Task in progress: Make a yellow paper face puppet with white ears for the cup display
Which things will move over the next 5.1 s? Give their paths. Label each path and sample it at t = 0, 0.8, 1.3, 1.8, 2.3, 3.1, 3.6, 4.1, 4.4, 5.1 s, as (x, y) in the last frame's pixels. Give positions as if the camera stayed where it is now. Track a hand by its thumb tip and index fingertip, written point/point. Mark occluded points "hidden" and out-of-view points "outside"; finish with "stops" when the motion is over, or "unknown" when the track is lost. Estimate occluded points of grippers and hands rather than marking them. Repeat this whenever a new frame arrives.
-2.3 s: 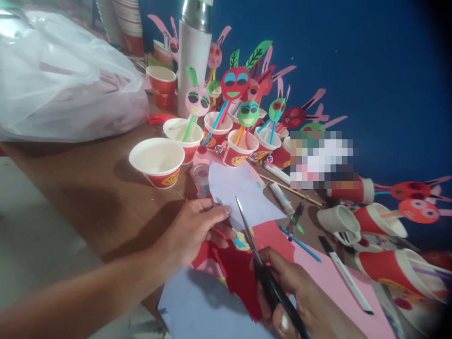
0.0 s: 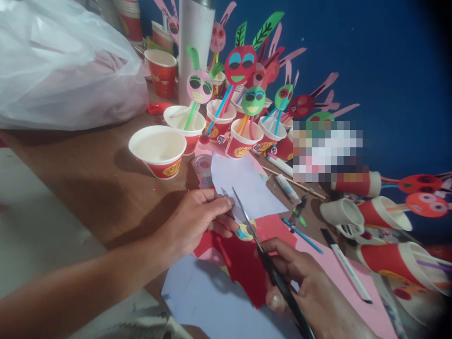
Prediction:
black-handled scissors: (264, 258) (266, 256) (271, 255) (273, 254) (274, 257) (271, 263) (274, 282) (276, 287) (274, 287) (304, 225)
bluish-white paper sheet: (244, 188) (245, 188) (246, 189) (247, 190) (245, 194) (245, 201) (252, 221) (250, 223) (248, 220) (238, 218)
small bluish-white paper strip: hidden hidden hidden hidden hidden hidden (223, 279) (219, 283) (214, 276) (230, 240)
left hand: (235, 202)/(235, 210) (234, 203)/(231, 213) (236, 205)/(234, 216) (236, 206)/(234, 213) (237, 212)/(237, 220) (233, 227)/(229, 239) (230, 259)/(224, 273) (225, 263)/(218, 280) (220, 259)/(219, 274) (240, 230)/(230, 236)
right hand: (252, 296)/(249, 265) (256, 287)/(251, 260) (260, 289)/(258, 262) (274, 287)/(260, 263) (280, 289)/(262, 266) (279, 299)/(264, 283) outside/(251, 289) outside/(257, 300) outside/(256, 301) (312, 233)/(300, 215)

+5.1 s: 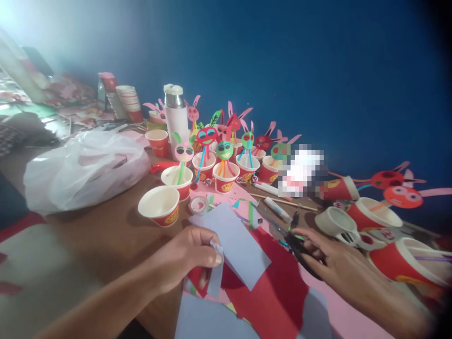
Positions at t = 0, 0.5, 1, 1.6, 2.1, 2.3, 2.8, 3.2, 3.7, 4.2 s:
black-handled scissors: (294, 244) (291, 239) (278, 222) (276, 208) (277, 213) (277, 215) (295, 200) (282, 226) (274, 242) (276, 243)
small bluish-white paper strip: (216, 269) (235, 223) (252, 215) (261, 201) (260, 204) (260, 204) (262, 208) (252, 199) (240, 204) (239, 218)
left hand: (223, 259)/(217, 265) (239, 213)/(232, 220) (255, 205)/(247, 210) (259, 195)/(256, 197) (260, 195)/(256, 197) (259, 196)/(253, 200) (263, 200)/(259, 204) (256, 193)/(251, 199) (244, 204)/(239, 211) (240, 219)/(240, 222)
right hand: (301, 250)/(289, 234) (303, 248)/(287, 236) (295, 261)/(270, 226) (292, 238)/(279, 223) (303, 247)/(278, 224) (295, 251)/(277, 227) (297, 227)/(284, 203) (309, 248)/(293, 240) (301, 268)/(282, 251) (289, 233)/(277, 238)

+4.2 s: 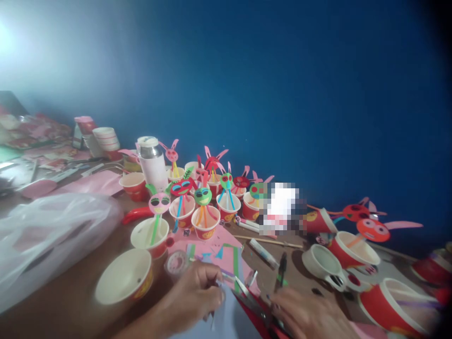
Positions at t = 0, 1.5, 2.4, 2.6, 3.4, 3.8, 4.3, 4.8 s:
black-handled scissors: (263, 315) (282, 319) (270, 323) (272, 323) (284, 317) (267, 320) stops
small bluish-white paper strip: (218, 294) (224, 268) (216, 270) (217, 268) (220, 273) (223, 277) stops
left hand: (218, 295)/(219, 300) (241, 271)/(238, 275) (227, 277)/(224, 281) (226, 276)/(224, 282) (230, 282)/(233, 283) (232, 287)/(236, 290) (235, 289)/(239, 292) (236, 289)/(238, 293)
right hand: (275, 298)/(264, 304) (239, 263)/(240, 278) (289, 338)/(270, 312) outside/(272, 311) outside/(271, 322) outside/(259, 334) outside/(255, 321) outside/(255, 330)

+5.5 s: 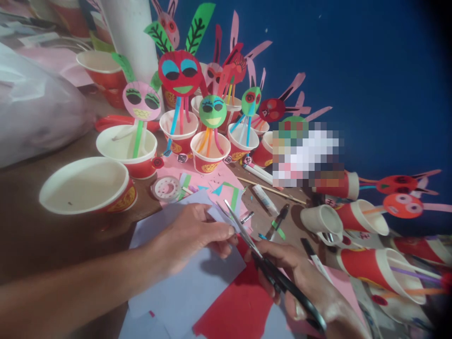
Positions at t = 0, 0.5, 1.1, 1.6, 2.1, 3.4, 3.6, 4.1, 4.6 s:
black-handled scissors: (261, 260) (263, 262) (261, 258) (260, 256) (264, 244) (277, 283) stops
small bluish-white paper strip: (222, 218) (222, 219) (221, 221) (225, 219) (216, 208) (245, 257) (248, 270) (244, 295) (248, 292)
left hand: (237, 231)/(236, 232) (237, 231)/(237, 234) (239, 234)/(234, 237) (243, 234)/(232, 238) (233, 211)/(226, 214) (253, 264)/(250, 268) (238, 238)/(251, 263) (249, 273)/(264, 311) (250, 286)/(246, 286)
right hand: (282, 320)/(247, 267) (280, 322)/(251, 271) (280, 318)/(254, 271) (271, 305)/(249, 271) (265, 267)/(250, 242) (264, 264)/(266, 270) (270, 271)/(271, 275) (272, 288)/(269, 297) (274, 295)/(273, 305)

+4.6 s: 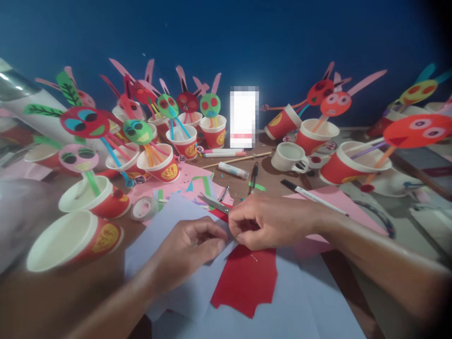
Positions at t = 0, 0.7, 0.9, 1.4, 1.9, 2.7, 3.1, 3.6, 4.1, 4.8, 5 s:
black-handled scissors: (232, 216) (232, 216) (232, 216) (228, 216) (232, 218) (205, 222) (206, 222) (202, 223) (194, 224) (196, 223) (198, 223)
small bluish-white paper strip: (225, 247) (219, 239) (195, 214) (167, 201) (162, 201) (178, 211) (180, 213) stops
left hand: (224, 241)/(226, 244) (221, 236)/(217, 241) (198, 208)/(191, 213) (172, 192)/(168, 199) (164, 194)/(161, 202) (180, 203)/(177, 206) (181, 204)/(179, 208) stops
right hand: (247, 236)/(247, 244) (231, 221)/(235, 224) (232, 218)/(232, 221) (243, 220)/(237, 219) (252, 222)/(244, 224) (213, 247)/(205, 213) (217, 247)/(207, 219) (209, 247)/(206, 224) (199, 250)/(201, 233) (200, 250)/(203, 231) (202, 248)/(204, 229)

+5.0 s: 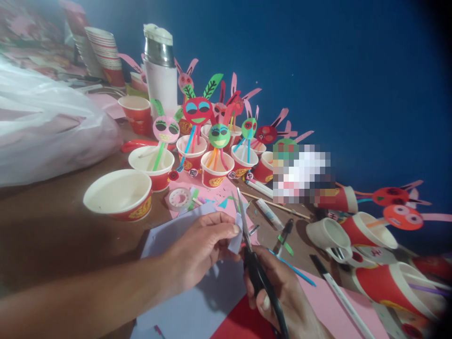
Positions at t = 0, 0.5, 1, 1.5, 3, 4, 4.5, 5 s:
black-handled scissors: (251, 258) (251, 259) (252, 258) (254, 259) (267, 267) (282, 240) (280, 246) (277, 245)
small bluish-white paper strip: (236, 235) (236, 235) (235, 236) (234, 238) (231, 246) (243, 240) (258, 260) (259, 265)
left hand: (242, 229)/(237, 228) (242, 230)/(236, 229) (242, 230)/(236, 229) (240, 232)/(231, 232) (235, 239)/(228, 238) (250, 235)/(238, 240) (263, 257)/(252, 264) (260, 263)/(246, 271)
right hand: (259, 294)/(239, 260) (257, 295)/(239, 262) (259, 292)/(239, 261) (259, 299)/(237, 257) (271, 318)/(252, 276) (268, 267)/(267, 235) (262, 273)/(267, 243) (268, 282)/(267, 250)

